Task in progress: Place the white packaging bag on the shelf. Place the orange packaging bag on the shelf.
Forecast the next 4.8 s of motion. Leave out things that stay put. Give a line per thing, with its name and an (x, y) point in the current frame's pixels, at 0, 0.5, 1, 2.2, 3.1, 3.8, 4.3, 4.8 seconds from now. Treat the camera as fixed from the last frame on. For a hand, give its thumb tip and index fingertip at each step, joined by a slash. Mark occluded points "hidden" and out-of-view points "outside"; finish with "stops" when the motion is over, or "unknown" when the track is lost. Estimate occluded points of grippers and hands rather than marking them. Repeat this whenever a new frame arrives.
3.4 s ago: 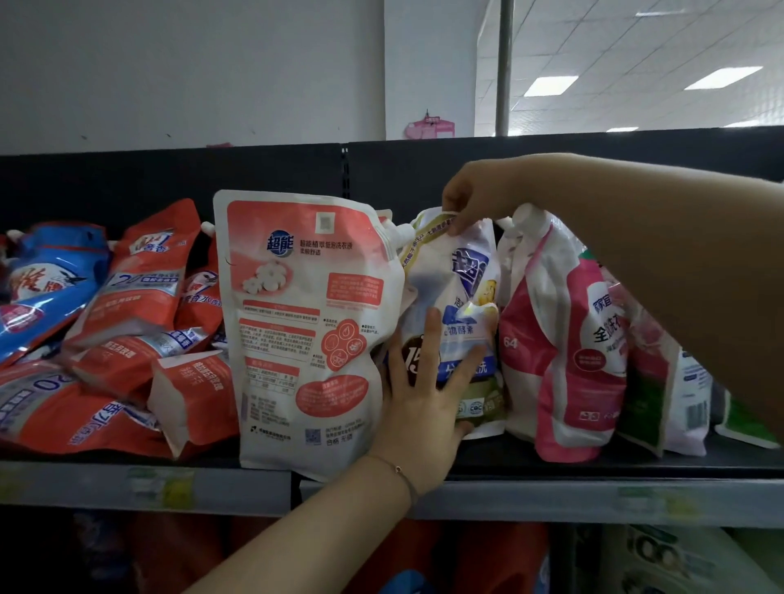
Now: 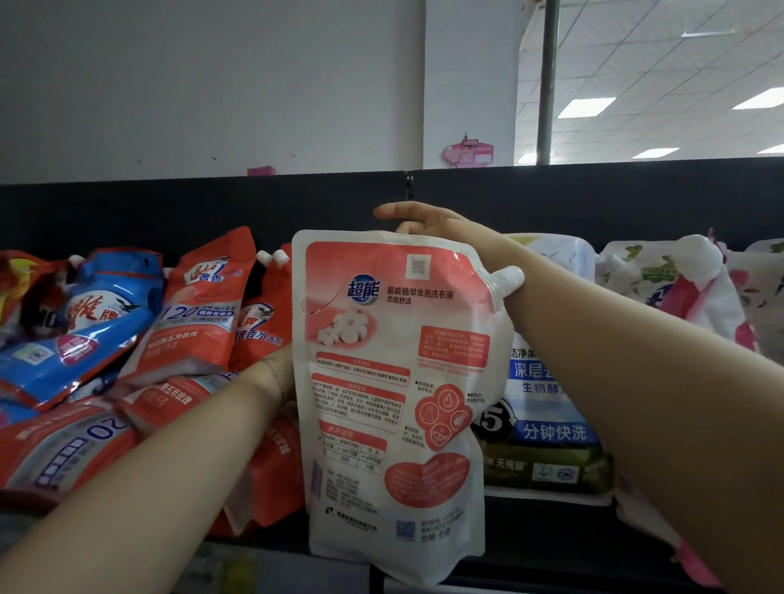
white pouch with red corner: hidden (434, 240) (419, 226) (218, 349) stops
orange spouted detergent pouch: (272, 465) (272, 465) (272, 465) (272, 465) (233, 457) (233, 460) (221, 408) (173, 391)

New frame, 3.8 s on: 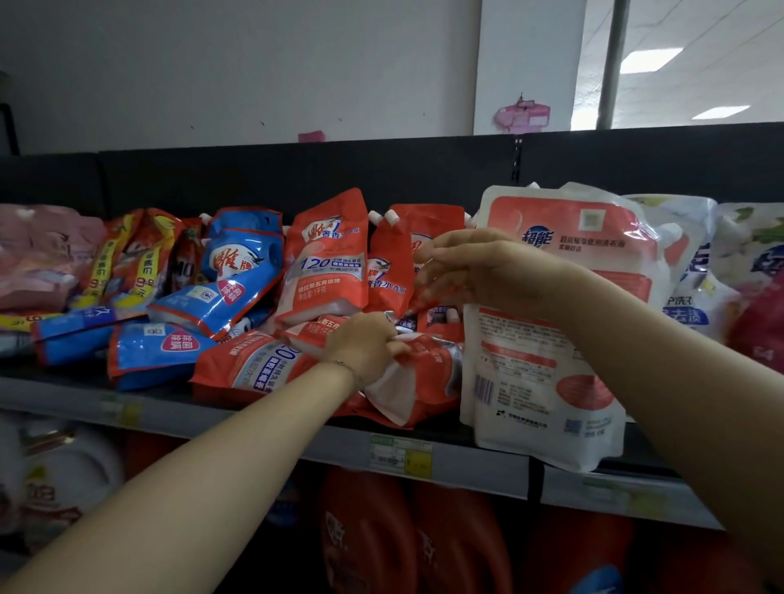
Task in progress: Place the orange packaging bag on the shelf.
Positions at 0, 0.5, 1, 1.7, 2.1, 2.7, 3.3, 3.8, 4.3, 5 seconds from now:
orange spouted detergent pouch: (416, 374) (407, 332) (383, 316) (381, 328) (364, 343) (374, 340) (392, 290) (376, 240) (430, 277) (425, 310)
left hand: (413, 340)/(384, 354) (398, 274)/(392, 282) (390, 259)/(385, 261) (379, 296)/(364, 306) (362, 324)/(353, 322) (353, 298)/(359, 320) (360, 267)/(379, 294) (372, 243)/(345, 249) (436, 325)/(381, 293) (378, 322)/(377, 335)
right hand: (427, 262)/(412, 265) (427, 279)/(416, 278) (406, 294)/(398, 387) (400, 322)/(403, 330) (397, 327)/(416, 337) (384, 298)/(404, 314) (396, 254)/(394, 270) (403, 263)/(405, 251) (423, 264)/(428, 261) (388, 284)/(390, 273)

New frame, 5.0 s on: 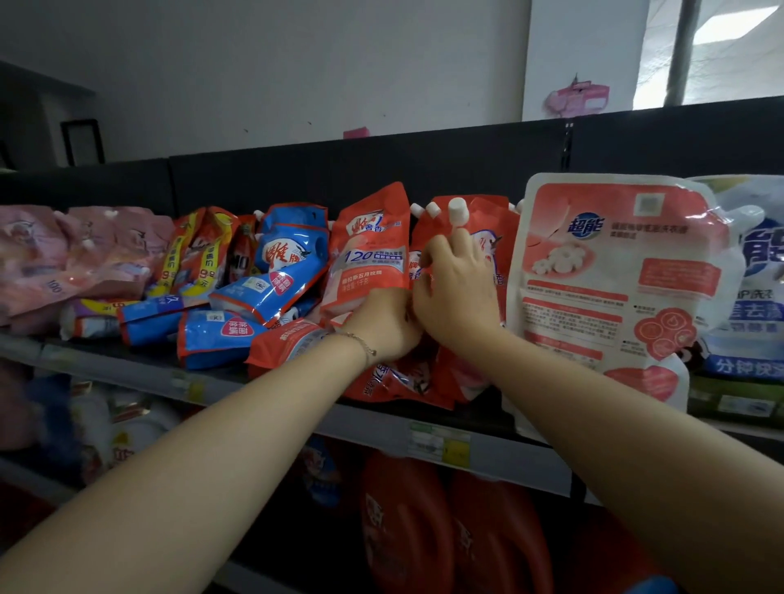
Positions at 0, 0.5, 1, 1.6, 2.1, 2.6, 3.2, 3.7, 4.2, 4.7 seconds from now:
orange spouted detergent pouch: (466, 300) (466, 273) stops
orange spouted detergent pouch: (370, 251) (359, 252) (355, 253) (255, 235) (258, 240) (256, 257) (261, 248) (256, 249) stops
orange spouted detergent pouch: (379, 312) (379, 312) (379, 312) (379, 312) (379, 312) (379, 312) (394, 302) (382, 253) (365, 282) (415, 271)
left hand: (418, 311)/(417, 324) (331, 284)/(323, 294) (341, 245)/(346, 275) (236, 210)/(268, 217) (253, 224)/(273, 233) (248, 208)/(251, 209) (242, 193)/(253, 203) (228, 189)/(244, 201) stops
right hand: (428, 273)/(430, 262) (387, 274)/(400, 256) (352, 252)/(377, 255) (253, 268)/(251, 216) (257, 284)/(248, 229) (298, 258)/(292, 255) (411, 252)/(427, 258) (436, 182)/(444, 187) (358, 244)/(357, 249) (376, 289)/(388, 283)

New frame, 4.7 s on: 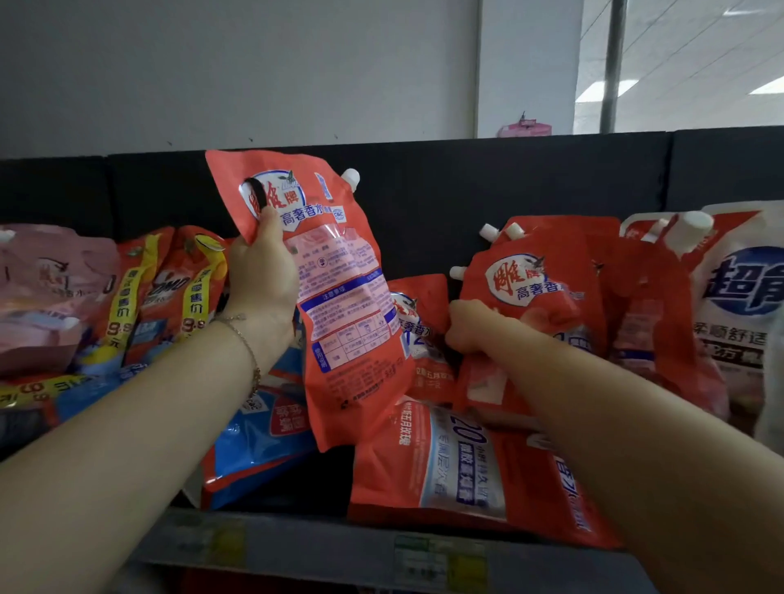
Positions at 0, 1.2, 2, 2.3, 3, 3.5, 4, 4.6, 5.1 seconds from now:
orange spouted detergent pouch: (328, 294) (334, 300) (371, 273) (381, 298) (428, 297) (428, 297) (428, 297) (428, 297) hidden
orange spouted detergent pouch: (533, 312) (541, 343) (541, 343) (541, 343) (541, 343) (570, 354) (597, 366) (629, 375) (629, 375)
orange spouted detergent pouch: (423, 339) (433, 303) (438, 309) stops
orange spouted detergent pouch: (478, 472) (478, 472) (478, 472) (478, 472) (478, 472) (490, 470) (442, 440) (434, 319) (395, 335)
left hand: (278, 198)/(304, 213) (270, 211)/(297, 225) (324, 193)/(347, 199) (339, 221)/(340, 235) (450, 336)/(439, 325) (568, 532)/(544, 457) (533, 395)/(484, 401) (353, 268)/(371, 318) (320, 285)/(347, 317)
right hand: (448, 335)/(454, 325) (459, 212)/(461, 221) (443, 228)/(456, 210) (469, 268)/(471, 258) (502, 358)/(501, 356) (566, 342)/(548, 344) (619, 274)/(592, 287) (613, 268)/(551, 318) (461, 345)/(467, 350)

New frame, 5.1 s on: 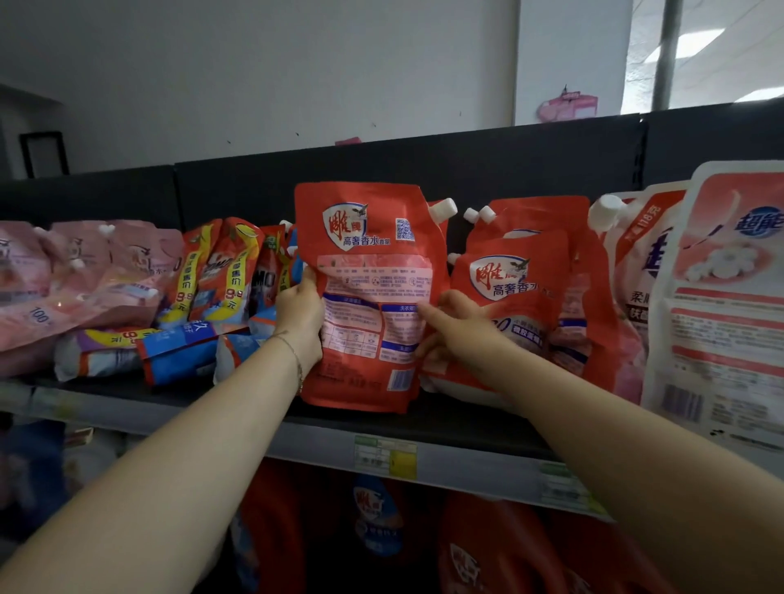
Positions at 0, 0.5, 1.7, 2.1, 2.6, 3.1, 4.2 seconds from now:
orange spouted detergent pouch: (508, 312) (508, 312) (508, 312) (508, 312) (529, 322) (526, 312) (518, 314)
orange spouted detergent pouch: (370, 298) (382, 310) (379, 306) (376, 304) (375, 303) stops
left hand: (312, 259)/(333, 283) (312, 276)/(337, 303) (410, 353)/(373, 342) (410, 356)/(393, 354) (423, 358)/(430, 349) (498, 284)/(490, 269) (516, 240)/(503, 232)
right hand: (415, 305)/(423, 309) (437, 301)/(452, 317) (401, 381)/(434, 331) (423, 382)/(444, 342) (462, 365)/(469, 351) (502, 389)/(501, 341) (502, 387)/(474, 339)

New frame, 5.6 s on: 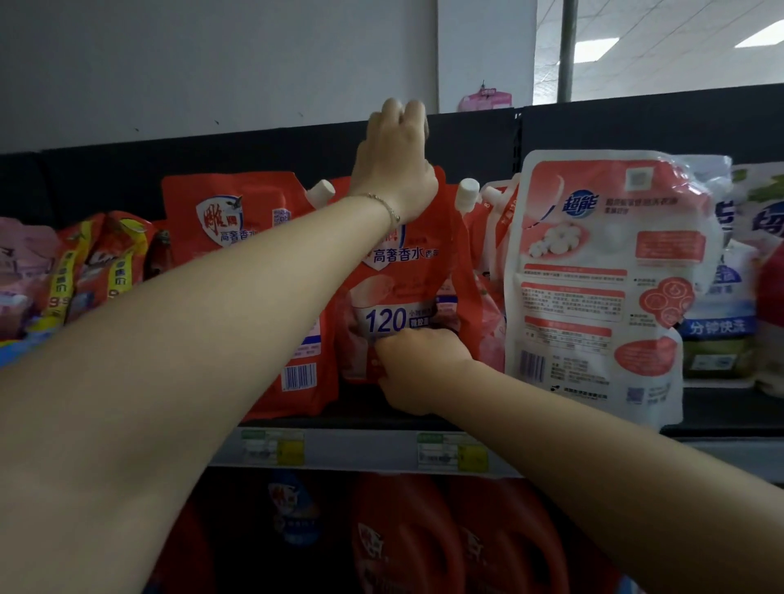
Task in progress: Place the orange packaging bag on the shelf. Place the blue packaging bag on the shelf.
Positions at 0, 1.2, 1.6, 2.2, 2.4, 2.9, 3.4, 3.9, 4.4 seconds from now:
orange spouted detergent pouch: (394, 288) (392, 270) (400, 278) (393, 282) stops
blue detergent pouch: (165, 309) (165, 309) (165, 309) (165, 309) (165, 309) (165, 309) (178, 295) (186, 292) (178, 299)
left hand: (421, 151)/(424, 132) (430, 281)/(426, 280) (294, 354)/(295, 349) (92, 400)/(100, 388) (40, 416)/(47, 404) (43, 367)/(49, 357) (91, 322)/(101, 303) (135, 295)/(138, 283) (137, 319)/(147, 308)
right hand: (385, 370)/(385, 357) (402, 379)/(396, 361) (347, 386)/(346, 371) (162, 405)/(184, 394) (122, 411)/(137, 409) (97, 335)/(98, 342) (131, 272)/(124, 278) (153, 268)/(154, 273) (132, 276)/(134, 286)

